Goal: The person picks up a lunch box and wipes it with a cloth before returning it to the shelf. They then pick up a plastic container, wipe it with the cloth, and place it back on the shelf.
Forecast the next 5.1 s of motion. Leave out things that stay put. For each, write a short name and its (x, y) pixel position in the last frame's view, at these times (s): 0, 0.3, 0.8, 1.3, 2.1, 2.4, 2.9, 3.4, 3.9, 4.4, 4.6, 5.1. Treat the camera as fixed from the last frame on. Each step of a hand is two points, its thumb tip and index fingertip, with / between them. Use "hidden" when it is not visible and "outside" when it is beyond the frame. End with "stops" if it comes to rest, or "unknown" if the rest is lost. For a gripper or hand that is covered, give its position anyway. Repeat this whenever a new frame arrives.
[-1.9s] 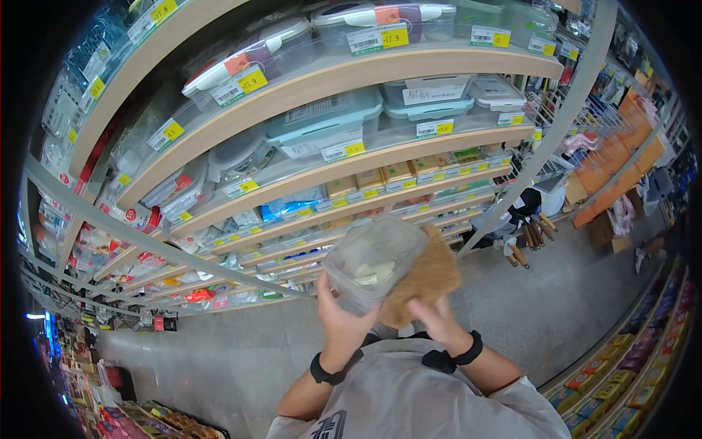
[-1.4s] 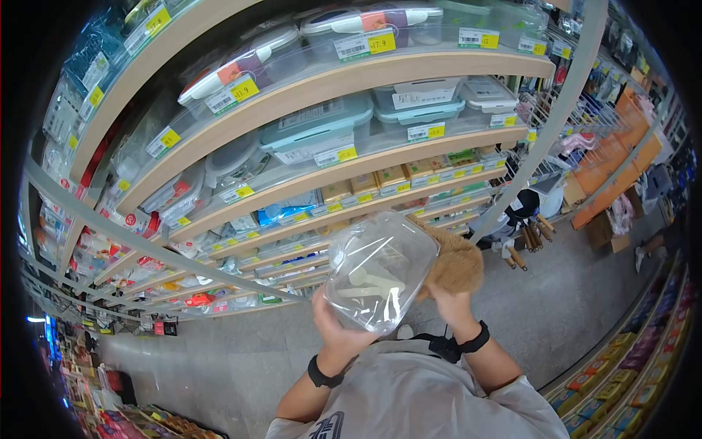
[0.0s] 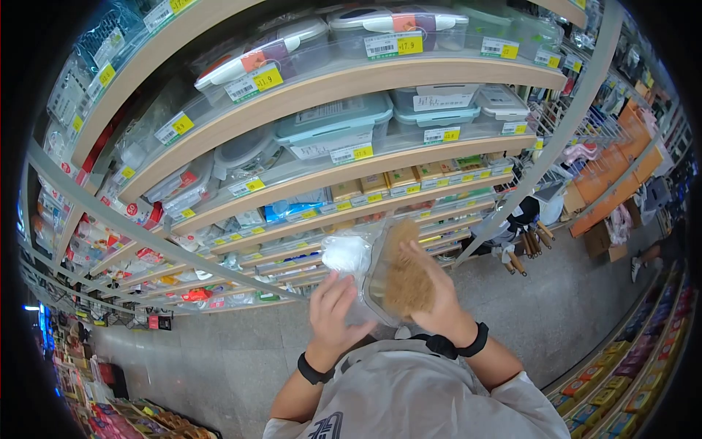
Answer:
clear plastic container with gray lid: (366, 272) (376, 263) (363, 281) (365, 275) (364, 265) (355, 270) (359, 278) (358, 292) (360, 276) (356, 286) (357, 281) (362, 283)
brown fluffy cloth: (405, 274) (398, 327) (462, 259) (402, 317) (427, 268) (428, 266) (432, 270) (446, 281) (427, 284) (454, 276) (476, 256) (432, 276)
left hand: (372, 311)/(352, 289) (368, 312)/(342, 282) (362, 325)/(312, 284) (364, 317)/(331, 283) (367, 302)/(321, 269) (345, 300)/(310, 267) (342, 306)/(316, 265) (325, 314)/(324, 277) (361, 319)/(313, 257) (321, 305)/(344, 277) (315, 307)/(344, 276) (337, 318)/(343, 267)
right hand: (401, 299)/(409, 250) (404, 360)/(390, 313) (451, 276)/(466, 242) (409, 356)/(399, 316) (400, 281)/(410, 258) (415, 268)/(425, 249) (410, 289)/(405, 270) (410, 295)/(414, 274) (399, 298)/(414, 260) (484, 280)/(436, 259) (489, 264)/(460, 245) (416, 286)/(419, 256)

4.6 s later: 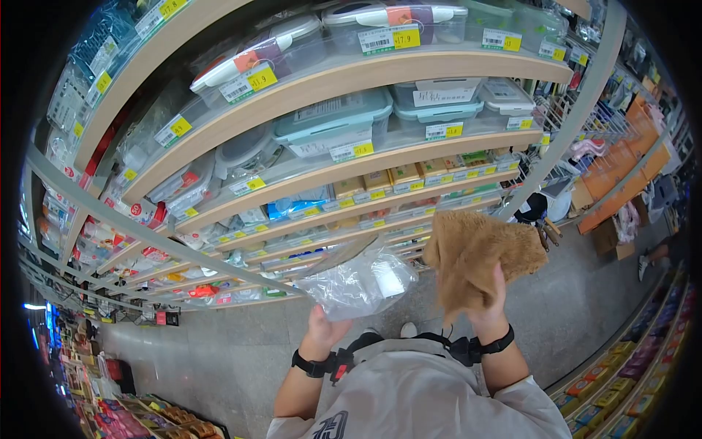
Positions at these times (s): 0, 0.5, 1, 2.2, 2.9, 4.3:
clear plastic container with gray lid: (356, 280) (361, 283) (343, 271) (348, 265) (335, 288) (352, 277)
brown fluffy cloth: (477, 257) (432, 277) (437, 275) (410, 284) (423, 286) (440, 259)
left hand: (314, 307)/(344, 275) (334, 318)/(343, 266) (286, 290)/(327, 257) (296, 283)/(357, 255) (308, 334)/(304, 251) (311, 298)/(339, 274)
right hand: (490, 265)/(462, 244) (415, 287)/(419, 256) (417, 293)/(422, 260) (396, 292)/(415, 269) (397, 318)/(404, 270) (431, 266)/(430, 245)

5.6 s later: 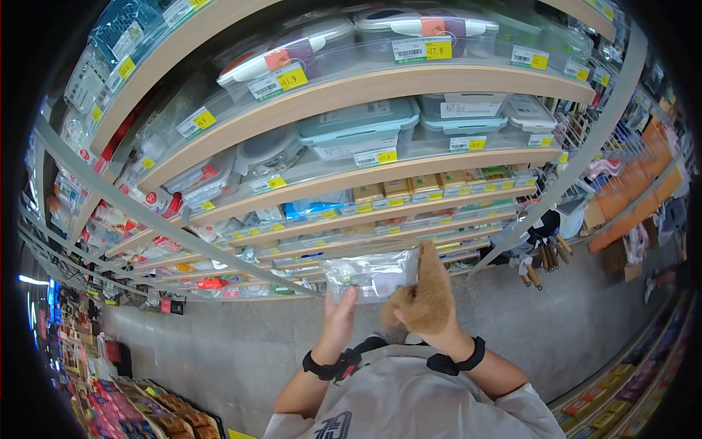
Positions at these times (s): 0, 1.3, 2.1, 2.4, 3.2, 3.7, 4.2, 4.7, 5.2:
clear plastic container with gray lid: (371, 275) (310, 278) (294, 305) (287, 290) (293, 290) (288, 282) (287, 279) (295, 292) (296, 288)
brown fluffy cloth: (423, 297) (394, 275) (355, 283) (330, 288) (322, 303) (323, 298) (327, 292) (338, 291) (331, 294)
left hand: (346, 288)/(349, 271) (295, 310)/(284, 290) (267, 314)/(280, 284) (262, 289)/(272, 275) (267, 292)/(278, 279) (257, 291)/(272, 280) (267, 293)/(264, 268) (264, 294)/(277, 278) (269, 295)/(275, 275)
right hand: (395, 309)/(423, 255) (371, 299)/(379, 274) (332, 309)/(343, 280) (311, 312)/(322, 277) (306, 307)/(312, 288) (306, 310)/(310, 280) (307, 313)/(313, 262) (318, 316)/(329, 272) (318, 320)/(322, 275)

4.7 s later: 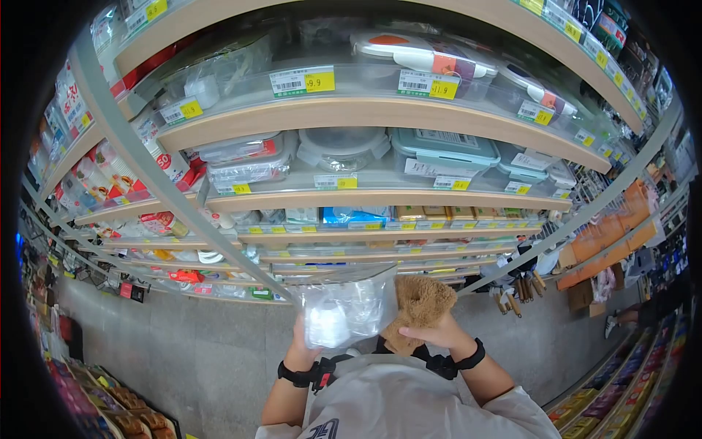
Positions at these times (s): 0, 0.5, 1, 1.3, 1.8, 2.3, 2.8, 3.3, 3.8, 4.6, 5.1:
clear plastic container with gray lid: (347, 306) (349, 302) (350, 303) (350, 297) (351, 295) (346, 298) (349, 317) (345, 328) (348, 323) (346, 324) (342, 321)
brown fluffy cloth: (418, 308) (418, 311) (415, 316) (421, 310) (404, 324) (417, 317) (447, 322) (432, 326) (419, 335) (422, 358) (414, 349)
left hand: (310, 307)/(322, 289) (322, 309)/(317, 285) (335, 317)/(311, 280) (341, 318)/(308, 280) (349, 318)/(308, 277) (331, 316)/(302, 277) (313, 318)/(321, 296) (304, 321)/(324, 320) (315, 323)/(325, 304) (312, 329)/(313, 298) (305, 324)/(314, 295)
right hand: (397, 334)/(404, 289) (400, 338)/(408, 292) (403, 336)/(404, 297) (410, 331)/(413, 296) (397, 351)/(394, 306) (406, 343)/(404, 297) (439, 350)/(419, 296) (416, 345)/(412, 299) (413, 350)/(412, 319) (415, 376)/(405, 349) (407, 367)/(390, 335)

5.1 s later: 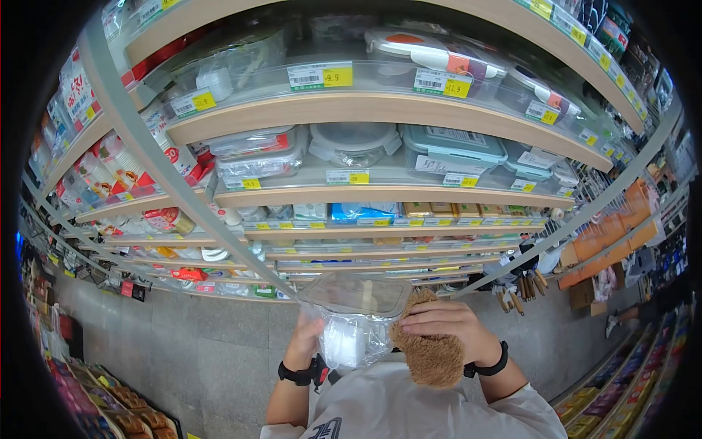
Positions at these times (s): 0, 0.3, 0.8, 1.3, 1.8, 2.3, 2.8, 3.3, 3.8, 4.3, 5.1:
clear plastic container with gray lid: (354, 316) (355, 317) (345, 318) (349, 317) (352, 319) (358, 317) (367, 316) (364, 327) (348, 319) (347, 324) (356, 324)
brown fluffy cloth: (430, 341) (431, 323) (438, 327) (428, 339) (436, 326) (437, 331) (435, 324) (438, 301) (440, 295) (407, 311) (426, 301)
left hand: (317, 319)/(325, 291) (317, 322)/(327, 293) (307, 318)/(324, 305) (310, 309)/(326, 294) (311, 315)/(328, 298) (329, 321)/(328, 290) (342, 323)/(333, 285) (328, 331)/(333, 294) (305, 315)/(332, 310) (316, 322)/(336, 318) (317, 316)/(338, 313)
right hand: (422, 360)/(406, 328) (421, 337)/(412, 306) (424, 341)/(419, 308) (424, 372)/(408, 335) (425, 345)/(416, 313) (428, 347)/(419, 317) (431, 335)/(423, 317) (432, 315)/(432, 292) (436, 308)/(448, 275) (405, 338)/(398, 292) (421, 303)/(422, 287)

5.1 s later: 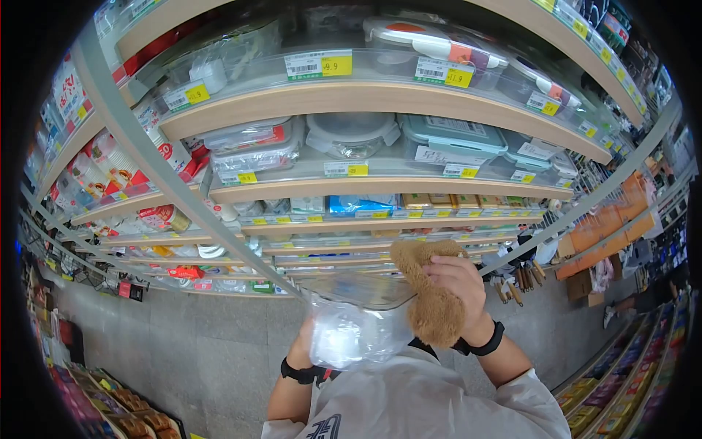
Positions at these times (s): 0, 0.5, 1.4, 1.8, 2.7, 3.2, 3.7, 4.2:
brown fluffy cloth: (430, 294) (452, 293) (426, 293) (432, 293) (441, 317) (443, 320) (440, 319) (434, 306)
left hand: (318, 312)/(339, 308) (314, 320)/(336, 315) (320, 322)/(332, 299) (308, 313)/(334, 305) (330, 310)/(336, 291) (334, 311)/(335, 290) (330, 307)/(327, 285) (334, 309)/(330, 287)
right hand: (425, 296)/(426, 281) (428, 300)/(449, 268) (406, 317)/(428, 269) (417, 306)/(431, 273) (438, 331)/(424, 301) (446, 332)/(427, 299) (442, 333)/(427, 305) (432, 314)/(433, 294)

